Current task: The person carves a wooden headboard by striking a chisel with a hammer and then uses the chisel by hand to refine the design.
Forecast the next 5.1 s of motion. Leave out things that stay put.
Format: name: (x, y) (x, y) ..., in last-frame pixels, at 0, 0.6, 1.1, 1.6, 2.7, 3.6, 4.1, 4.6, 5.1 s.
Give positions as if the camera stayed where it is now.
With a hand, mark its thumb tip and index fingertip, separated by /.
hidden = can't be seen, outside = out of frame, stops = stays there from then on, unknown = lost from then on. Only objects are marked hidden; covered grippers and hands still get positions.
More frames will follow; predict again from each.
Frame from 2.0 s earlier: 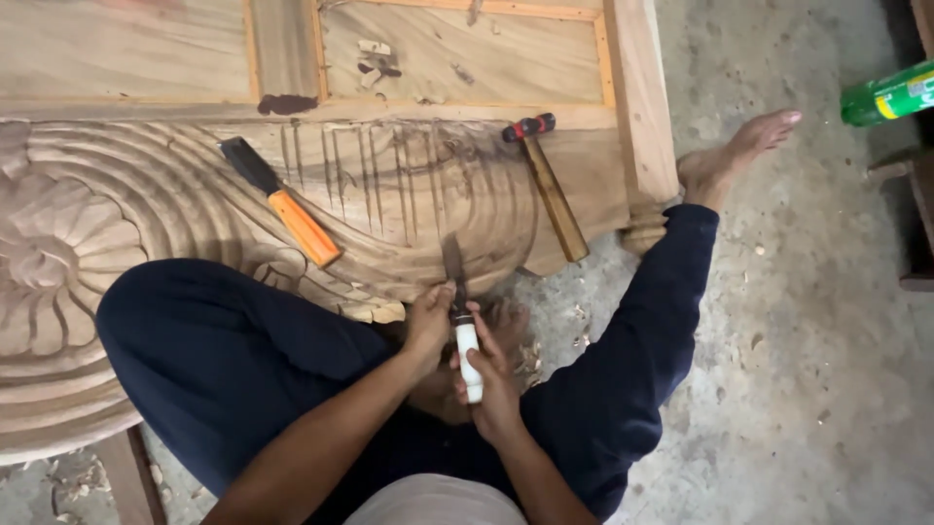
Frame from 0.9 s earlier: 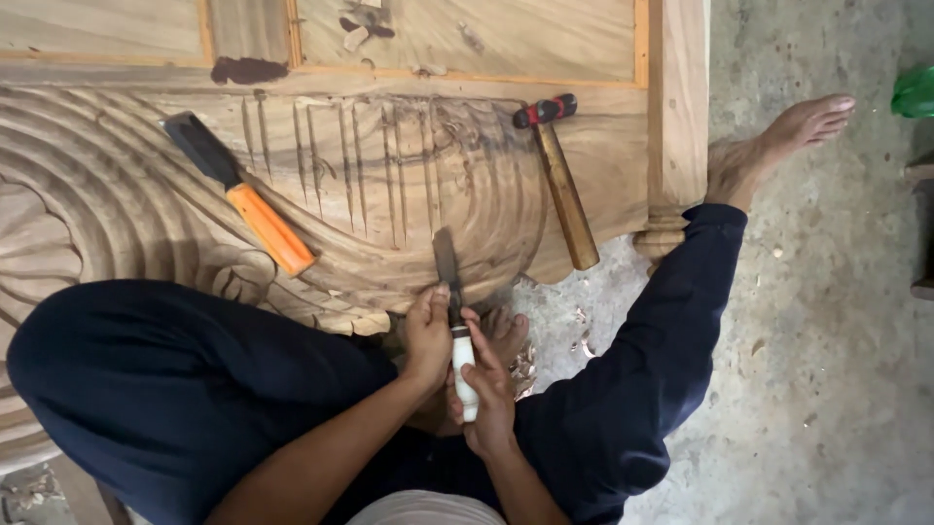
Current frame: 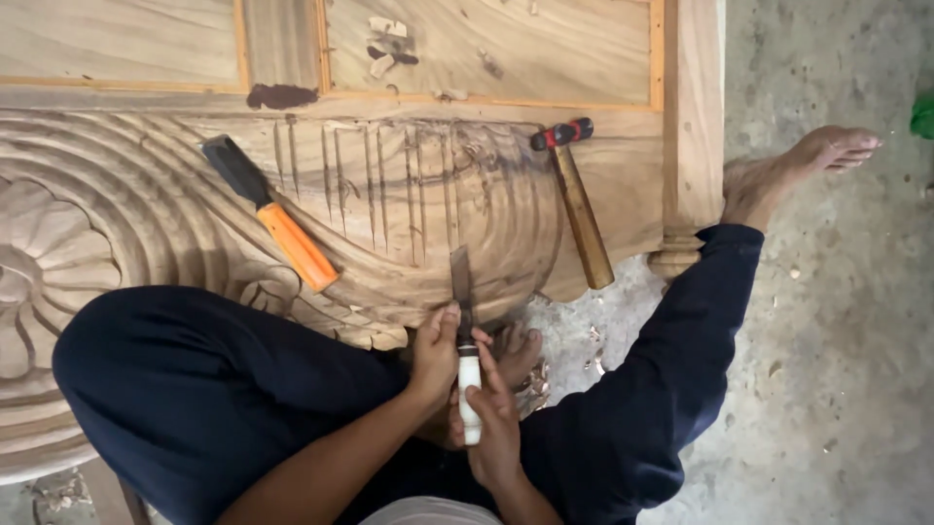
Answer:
white-handled chisel: (467, 346) (463, 341) (467, 356) (464, 354) (459, 352) (479, 300) (478, 300) (466, 313) (522, 340)
left hand: (453, 308)/(470, 315) (448, 302)/(463, 306) (455, 314)/(472, 322) (450, 312)/(466, 323) (443, 310)/(459, 325) (434, 399)/(429, 367) unknown
right hand: (469, 388)/(482, 345) (466, 382)/(475, 339) (466, 400)/(480, 348) (465, 398)/(477, 350) (460, 393)/(473, 349) (463, 341)/(486, 312) (461, 341)/(474, 317) (452, 357)/(468, 332) (508, 375)/(521, 344)

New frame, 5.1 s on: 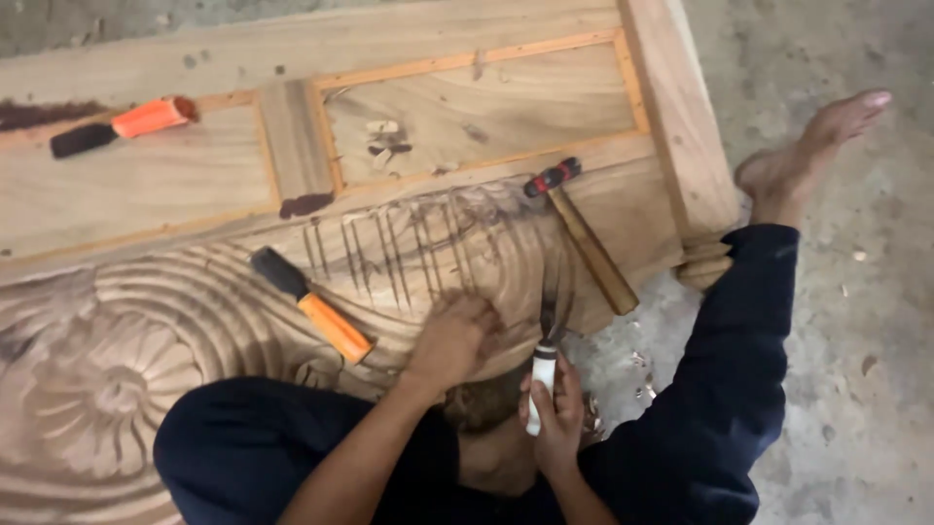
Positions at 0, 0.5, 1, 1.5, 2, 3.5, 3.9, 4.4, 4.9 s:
white-handled chisel: (546, 347) (498, 376) (501, 383) (500, 369) (501, 375) (496, 372) (497, 366) (512, 349) (506, 372)
left hand: (489, 338)/(495, 317) (477, 331)/(487, 341) (484, 333)/(493, 346) (483, 319)/(493, 334) (486, 332)/(505, 346) (481, 331)/(499, 350) (480, 325)/(494, 339) (497, 305)/(509, 326) (492, 322)/(494, 333)
right hand: (536, 381)/(547, 351) (507, 412)/(514, 373) (510, 416)/(512, 381) (509, 398)/(507, 365) (505, 412)/(512, 375) (497, 411)/(509, 370) (499, 398)/(508, 361) (515, 384)/(525, 344) (518, 399)/(514, 373)

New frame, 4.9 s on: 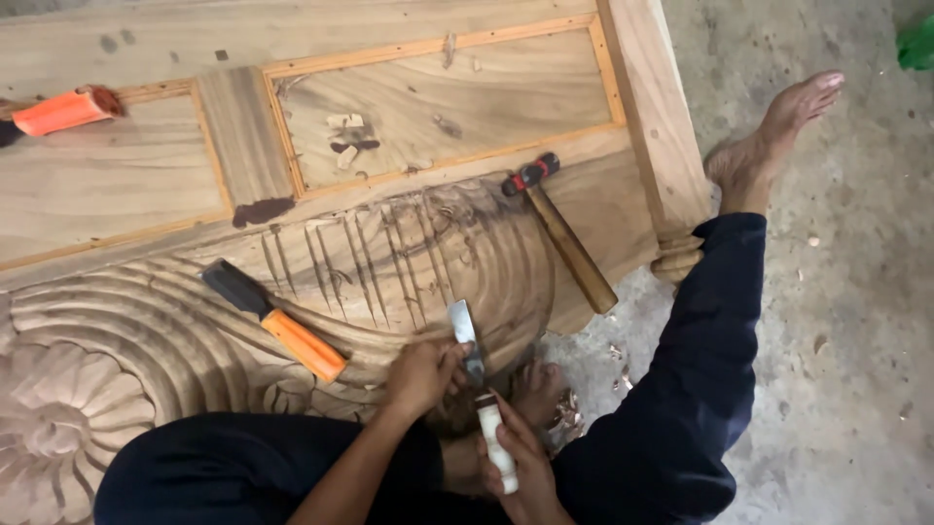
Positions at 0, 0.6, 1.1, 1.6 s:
white-handled chisel: (483, 397) (479, 367) (480, 403) (474, 384)
left hand: (466, 346)/(468, 355) (458, 325)/(468, 341) (459, 358)/(472, 365) (453, 337)/(469, 355)
right hand: (498, 426)/(491, 394) (488, 402)/(487, 363) (487, 435)/(487, 395) (483, 417)/(483, 377)

